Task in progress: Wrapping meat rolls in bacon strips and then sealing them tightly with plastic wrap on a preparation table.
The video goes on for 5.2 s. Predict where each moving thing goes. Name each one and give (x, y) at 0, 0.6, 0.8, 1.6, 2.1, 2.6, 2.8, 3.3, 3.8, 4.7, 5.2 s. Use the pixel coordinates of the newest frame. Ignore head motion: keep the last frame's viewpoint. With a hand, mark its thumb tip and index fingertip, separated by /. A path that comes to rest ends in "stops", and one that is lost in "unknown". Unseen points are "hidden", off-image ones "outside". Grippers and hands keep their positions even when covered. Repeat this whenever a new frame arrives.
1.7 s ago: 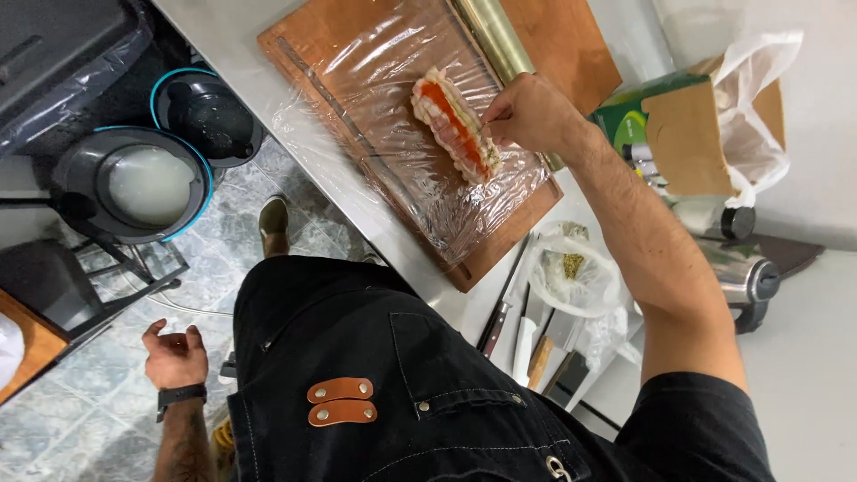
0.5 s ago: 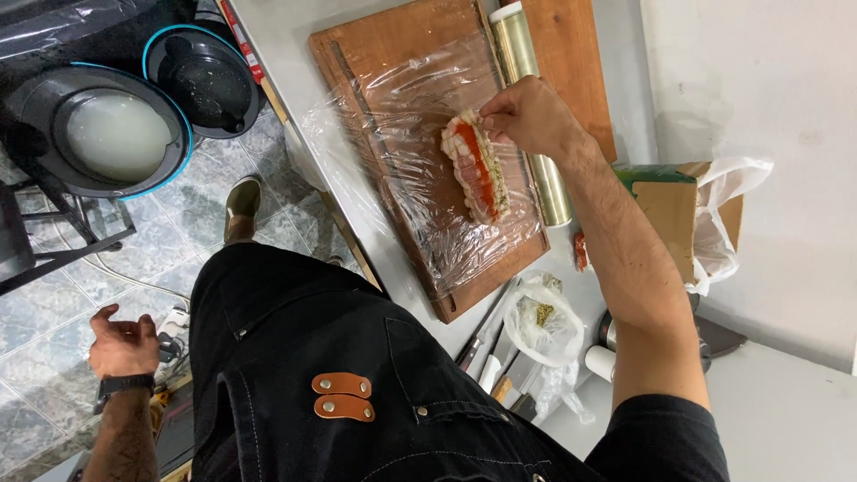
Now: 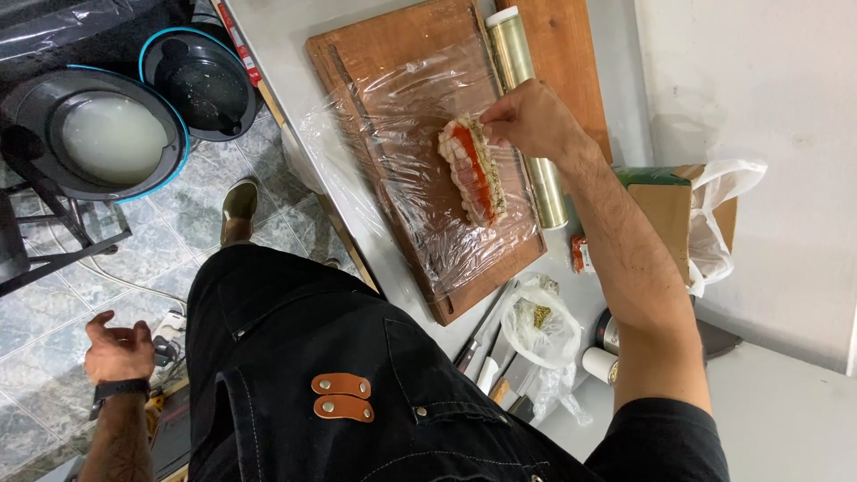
left hand: (141, 325)/(110, 318) (140, 325)/(111, 316) (140, 322)/(112, 314) (142, 336)/(115, 329) (124, 353)/(93, 349) (119, 261)/(83, 240) (126, 232)/(99, 210) (194, 180)/(180, 161) (329, 119)/(316, 128) (348, 152)/(330, 163) (367, 136)/(341, 154)
right hand: (485, 128)/(482, 130) (504, 171)/(498, 171) (510, 186)/(506, 186) (503, 166)/(499, 166) (476, 112)/(474, 119) (500, 151)/(501, 162) (530, 191)/(521, 197) (588, 228)/(584, 221) (515, 322)/(557, 305) (424, 288)/(423, 280) (446, 248)/(432, 247)

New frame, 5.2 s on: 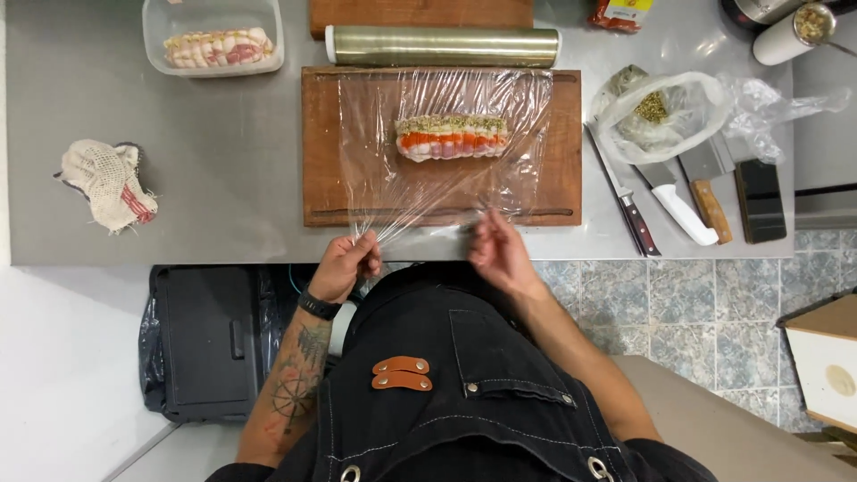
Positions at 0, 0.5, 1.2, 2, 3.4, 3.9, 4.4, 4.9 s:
left hand: (373, 231)/(379, 254) (374, 227)/(378, 254) (365, 206)/(361, 252) (375, 210)/(361, 253) (373, 244)/(370, 275) (366, 234)/(381, 257) (360, 241)/(366, 275) (363, 247)/(385, 265)
right hand: (492, 207)/(482, 221) (531, 189)/(492, 197) (570, 182)/(563, 211) (539, 155)/(542, 160) (555, 210)/(552, 201) (461, 254)/(450, 237) (515, 218)/(519, 232) (516, 211)/(524, 222)

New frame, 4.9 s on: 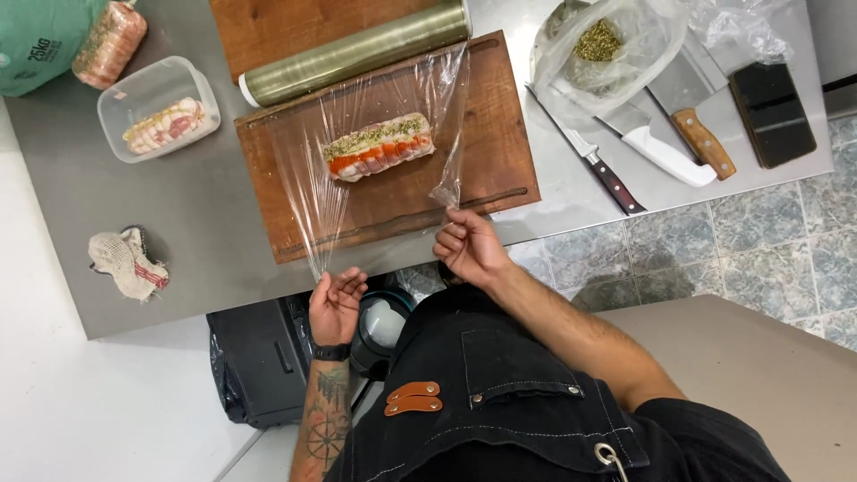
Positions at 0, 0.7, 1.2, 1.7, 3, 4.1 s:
left hand: (324, 274)/(346, 287) (402, 257)/(439, 247) (424, 214)/(438, 223) (423, 222)/(435, 231) (443, 229)/(454, 237) (322, 261)/(330, 289)
right hand: (447, 212)/(458, 221) (481, 151)/(466, 149) (467, 176)/(453, 175) (449, 197)/(445, 192) (481, 204)/(480, 206) (488, 221)/(493, 237)

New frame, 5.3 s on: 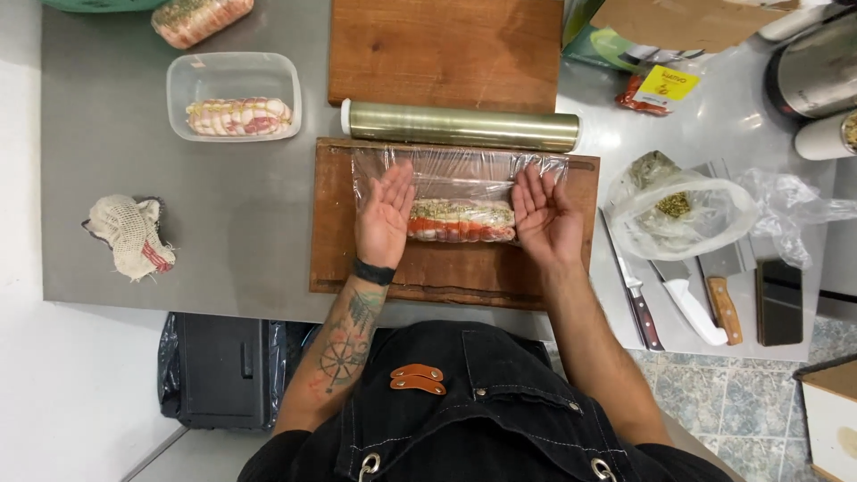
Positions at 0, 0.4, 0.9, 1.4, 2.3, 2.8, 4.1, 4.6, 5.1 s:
seasoned bacon-wrapped meat roll: (461, 221) (468, 220) (460, 224) (463, 230) (462, 243) (460, 256) (458, 234) (461, 207) (461, 205)
clear plastic wrap sheet: (461, 190) (461, 179) (461, 180) (461, 186) (460, 194) (458, 207) (457, 191) (460, 175) (461, 170)
left hand: (371, 180)/(396, 163) (440, 209)/(447, 197) (456, 248)/(445, 198) (429, 249)/(439, 208) (424, 260)/(429, 223) (422, 278)/(426, 241) (415, 230)/(392, 217) (427, 183)/(386, 194) (385, 157)/(367, 178)
right hand: (559, 181)/(546, 175) (516, 194)/(498, 191) (470, 246)/(478, 199) (488, 251)/(485, 212) (494, 267)/(490, 231) (493, 283)/(493, 252) (503, 238)/(508, 242) (511, 195)/(526, 202) (534, 184)/(539, 186)

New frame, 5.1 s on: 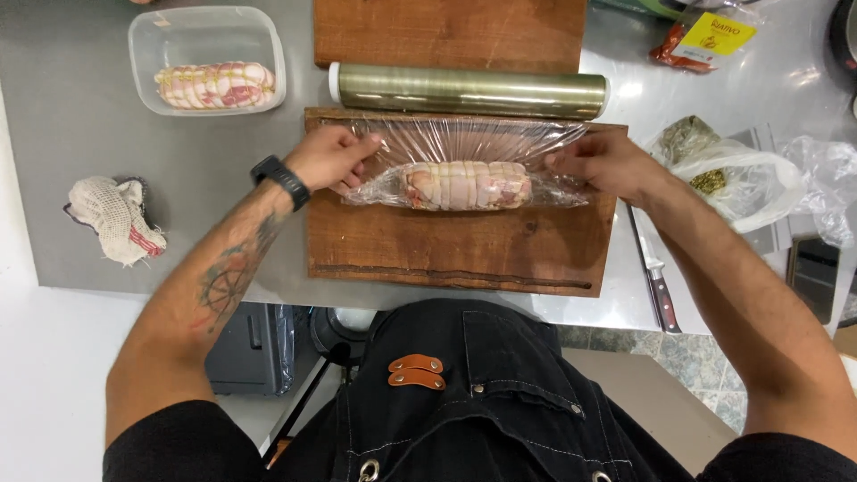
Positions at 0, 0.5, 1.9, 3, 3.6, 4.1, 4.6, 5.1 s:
seasoned bacon-wrapped meat roll: (466, 186) (466, 185) (464, 247) (464, 212) (463, 226) (463, 223) (462, 232) (467, 244)
clear plastic wrap sheet: (466, 151) (464, 155) (466, 188) (467, 171) (466, 179) (469, 177) (464, 189) (467, 187)
left hand: (379, 137)/(361, 159) (459, 204)/(464, 171) (453, 271)/(461, 220) (432, 232)/(437, 175) (352, 224)/(358, 196) (346, 209)/(352, 218) (429, 262)/(399, 220) (442, 264)/(450, 224)
right hand: (548, 168)/(554, 168) (476, 210)/(476, 182) (480, 272)/(470, 227) (496, 239)/(490, 197) (586, 238)/(580, 218) (575, 231)/(585, 210) (503, 260)/(531, 221) (491, 264)/(486, 229)

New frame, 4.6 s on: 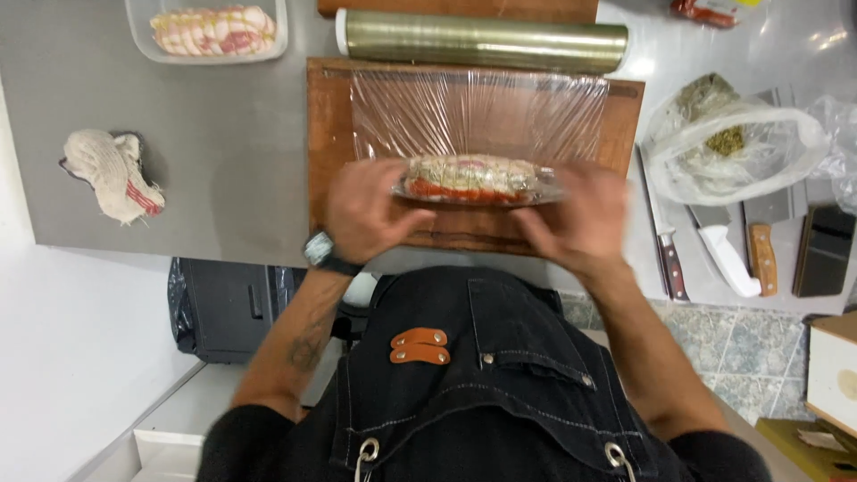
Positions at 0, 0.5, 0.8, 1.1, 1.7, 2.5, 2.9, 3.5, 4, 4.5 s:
seasoned bacon-wrapped meat roll: (471, 178) (476, 199) (470, 235) (468, 219) (476, 134) (473, 181) (474, 141) (476, 158) (474, 210) (472, 211)
clear plastic wrap sheet: (475, 131) (477, 138) (476, 156) (477, 146) (480, 99) (479, 121) (482, 102) (480, 114) (480, 146) (478, 154)
left hand: (436, 210)/(406, 164) (448, 221)/(458, 176) (445, 254)/(449, 214) (446, 247)/(444, 188) (465, 182)/(461, 126) (444, 202)/(457, 168) (436, 148)/(441, 121) (460, 188)/(474, 134) (448, 230)/(460, 187) (360, 229)/(326, 181)
right hand: (514, 208)/(544, 165) (499, 220)/(496, 180) (493, 252)/(492, 216) (490, 242)/(497, 203) (498, 182)/(495, 126) (507, 209)/(492, 166) (523, 152)/(514, 121) (478, 178)/(488, 137) (485, 217)/(490, 190) (659, 257)/(688, 240)

